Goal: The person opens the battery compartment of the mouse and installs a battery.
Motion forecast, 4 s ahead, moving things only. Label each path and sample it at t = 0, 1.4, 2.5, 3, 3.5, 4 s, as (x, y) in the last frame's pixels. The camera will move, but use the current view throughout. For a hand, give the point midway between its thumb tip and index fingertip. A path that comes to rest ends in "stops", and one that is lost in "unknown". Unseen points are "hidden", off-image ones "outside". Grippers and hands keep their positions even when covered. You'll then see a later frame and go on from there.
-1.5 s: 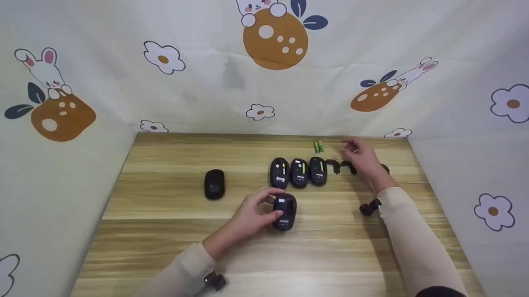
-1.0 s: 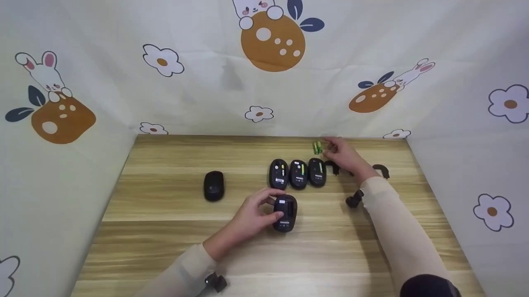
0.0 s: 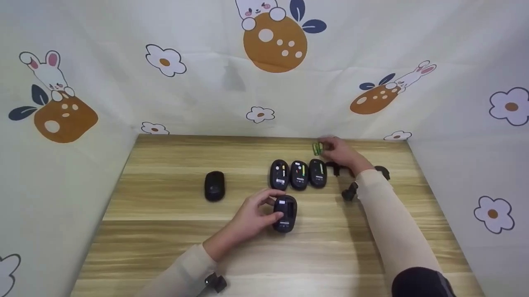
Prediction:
green AA battery: (320, 148) (324, 152) (308, 172) (297, 188) (294, 196) (293, 203)
right hand: (317, 150) (321, 151) (306, 171) (295, 187) (290, 196) (287, 202)

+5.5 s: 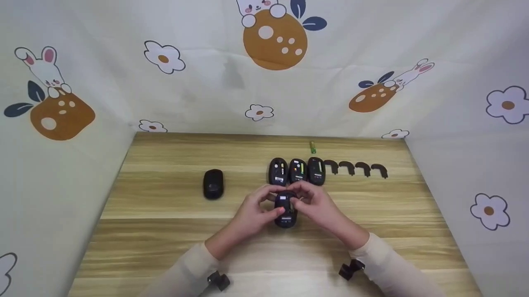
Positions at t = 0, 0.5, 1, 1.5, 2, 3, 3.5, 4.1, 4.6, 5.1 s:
black wireless mouse: (286, 209) (282, 205) (277, 198) (268, 191) (262, 184) (257, 173) stops
green AA battery: (293, 204) (287, 199) (282, 192) (273, 185) (267, 178) (262, 168) stops
left hand: (283, 202) (276, 196) (272, 200) (263, 194) (257, 186) (253, 176) (252, 177) (253, 179) (248, 177) (228, 177)
right hand: (285, 199) (280, 207) (276, 201) (266, 194) (262, 187) (255, 177) (255, 177) (255, 179) (257, 177) (242, 178)

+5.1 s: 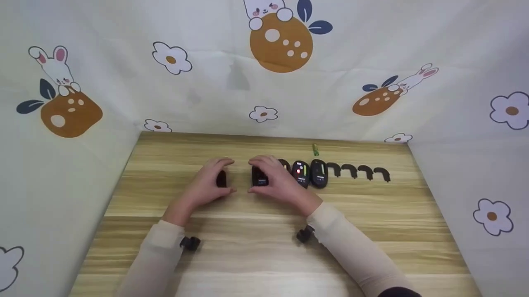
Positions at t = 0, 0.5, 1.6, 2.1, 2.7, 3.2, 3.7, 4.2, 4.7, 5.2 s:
black wireless mouse: (219, 181) (217, 183) (220, 184) (235, 189) (255, 192) (271, 199) (279, 202) (280, 202) (283, 200) (284, 199)
left hand: (231, 178) (214, 184) (216, 187) (230, 191) (250, 194) (266, 201) (275, 205) (276, 203) stops
right hand: (245, 179) (220, 185) (218, 187) (233, 192) (253, 195) (270, 202) (278, 206) (280, 207) (282, 209) (284, 205)

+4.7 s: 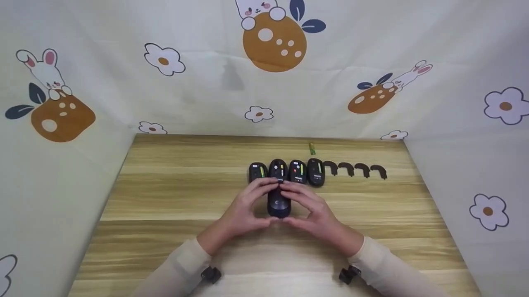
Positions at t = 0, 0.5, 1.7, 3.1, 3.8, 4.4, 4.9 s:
black wireless mouse: (279, 200) (281, 200) (282, 201) (281, 205) (284, 209) stops
black battery compartment cover: hidden hidden (283, 192) (282, 193) (287, 191) (314, 178) (334, 176)
right hand: (279, 209) (282, 205) (283, 199) (280, 199) (286, 194) (313, 181) (333, 180)

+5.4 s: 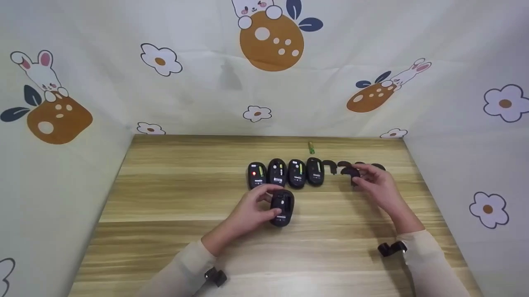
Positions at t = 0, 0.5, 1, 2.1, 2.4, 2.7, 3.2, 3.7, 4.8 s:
black battery compartment cover: (351, 172) (367, 170) (382, 167) (395, 166) stops
right hand: (349, 176) (367, 173) (384, 169) (394, 168) (393, 168) (392, 168) (392, 169) (393, 165) (336, 150)

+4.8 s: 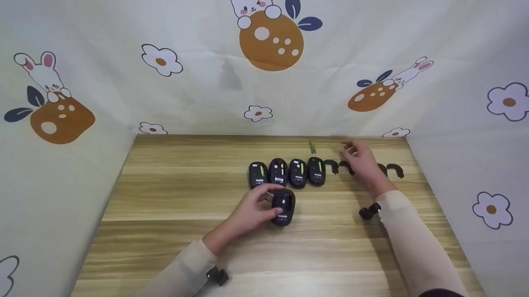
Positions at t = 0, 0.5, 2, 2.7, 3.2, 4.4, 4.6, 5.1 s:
green AA battery: (312, 147) (312, 147) (317, 147) (312, 147) (303, 165) (288, 193) (288, 196) (287, 198)
right hand: (338, 149) (318, 145) (312, 147) (310, 145) (301, 163) (285, 191) (284, 193) (283, 197)

